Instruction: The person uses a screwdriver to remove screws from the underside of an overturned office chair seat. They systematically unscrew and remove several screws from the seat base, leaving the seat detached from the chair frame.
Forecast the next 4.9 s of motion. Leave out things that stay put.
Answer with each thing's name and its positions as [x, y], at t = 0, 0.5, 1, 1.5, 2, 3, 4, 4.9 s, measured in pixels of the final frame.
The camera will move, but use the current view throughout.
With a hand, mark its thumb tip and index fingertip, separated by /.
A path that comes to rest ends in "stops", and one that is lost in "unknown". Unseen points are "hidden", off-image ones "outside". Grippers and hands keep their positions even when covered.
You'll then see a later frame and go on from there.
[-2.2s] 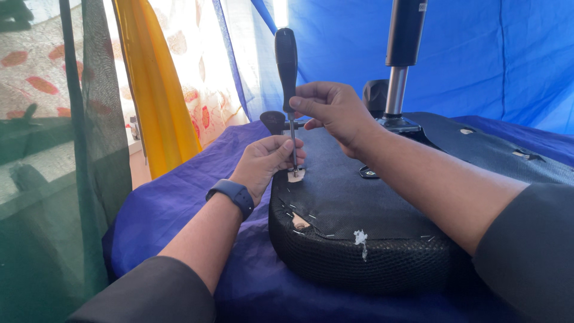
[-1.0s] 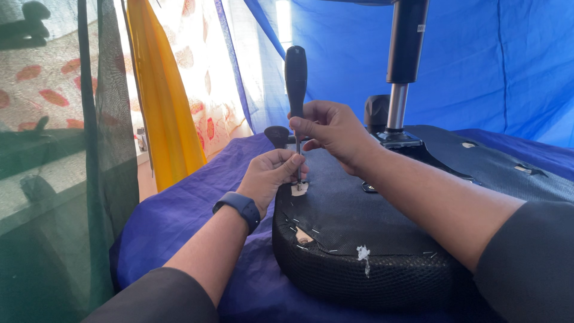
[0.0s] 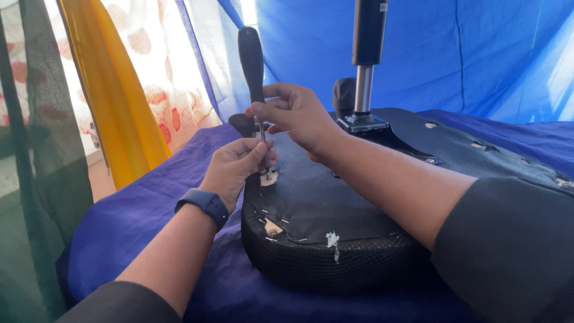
right hand: [257, 107]/[255, 97] [258, 112]/[260, 97] [257, 105]/[254, 99] [257, 102]/[253, 93] [256, 99]/[249, 98] [261, 99]/[256, 82] [263, 101]/[260, 90] [260, 101]/[257, 93]

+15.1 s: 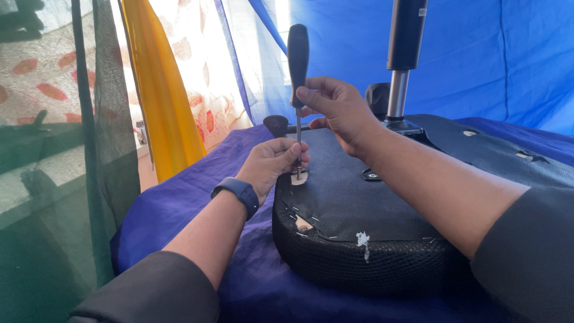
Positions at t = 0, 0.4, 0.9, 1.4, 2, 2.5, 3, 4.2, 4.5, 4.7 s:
black-handled screwdriver: [298, 90] [301, 88] [304, 87] [300, 86] [298, 86] [298, 86] [297, 83] [298, 82] [306, 80] [306, 82]
right hand: [302, 93]/[300, 92] [305, 82]/[298, 91] [296, 96]/[296, 90] [295, 95]/[295, 81] [300, 88]/[291, 81] [296, 94]/[292, 84] [285, 93]/[286, 82] [302, 83]/[297, 74] [300, 88]/[302, 62] [302, 83]/[293, 66]

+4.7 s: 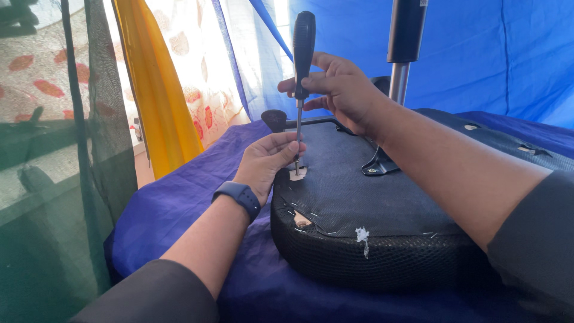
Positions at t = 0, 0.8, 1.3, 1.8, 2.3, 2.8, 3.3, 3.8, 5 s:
black-handled screwdriver: [301, 80] [289, 81] [331, 80] [327, 94] [324, 100] [327, 105] [357, 97] [401, 73] [422, 64]
black office chair seat with gas cylinder: [406, 185] [406, 185] [406, 185] [406, 185] [406, 185] [406, 185] [406, 185] [412, 185] [406, 170]
small metal screw: [298, 169] [298, 169] [298, 160] [293, 145] hidden hidden hidden hidden hidden
left hand: [296, 145]/[300, 137] [300, 147]/[304, 141] [307, 165]/[304, 149] [298, 147]/[294, 148] [252, 179]/[246, 176] [253, 188]/[251, 185] [266, 160]/[258, 167] [276, 168]/[275, 180] [301, 161]/[294, 184]
right hand: [296, 81]/[288, 64] [296, 86]/[287, 72] [335, 72]/[333, 71] [330, 83]/[329, 86] [324, 88]/[324, 93] [325, 93]/[326, 100] [345, 83]/[348, 95] [397, 63]/[416, 62] [398, 65]/[402, 79]

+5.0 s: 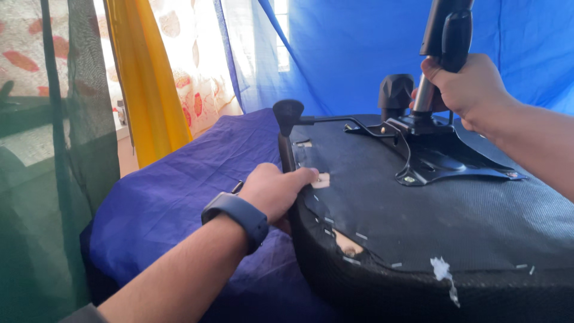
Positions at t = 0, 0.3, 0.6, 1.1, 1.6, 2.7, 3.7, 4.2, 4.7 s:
black-handled screwdriver: [452, 66] [450, 54] [429, 54] [310, 67] [301, 95] stops
black office chair seat with gas cylinder: [444, 197] [445, 200] [449, 244] stops
small metal screw: [303, 144] [303, 144] [303, 144] [303, 144] [297, 166] stops
left hand: [312, 172]/[300, 196] [313, 177]/[293, 209] [272, 158]/[264, 159] [307, 84]/[303, 83] [304, 134]/[307, 126] [299, 141]/[298, 142] [294, 123]/[302, 122] [301, 122]/[299, 128] [303, 127]/[302, 128]
right hand: [425, 66]/[426, 82] [424, 65]/[424, 71] [398, 69]/[410, 70] [304, 42]/[308, 42] [296, 76]/[295, 77] [294, 80]/[291, 74] [295, 85]/[292, 77] [293, 92]/[296, 84] [295, 94]/[292, 80]

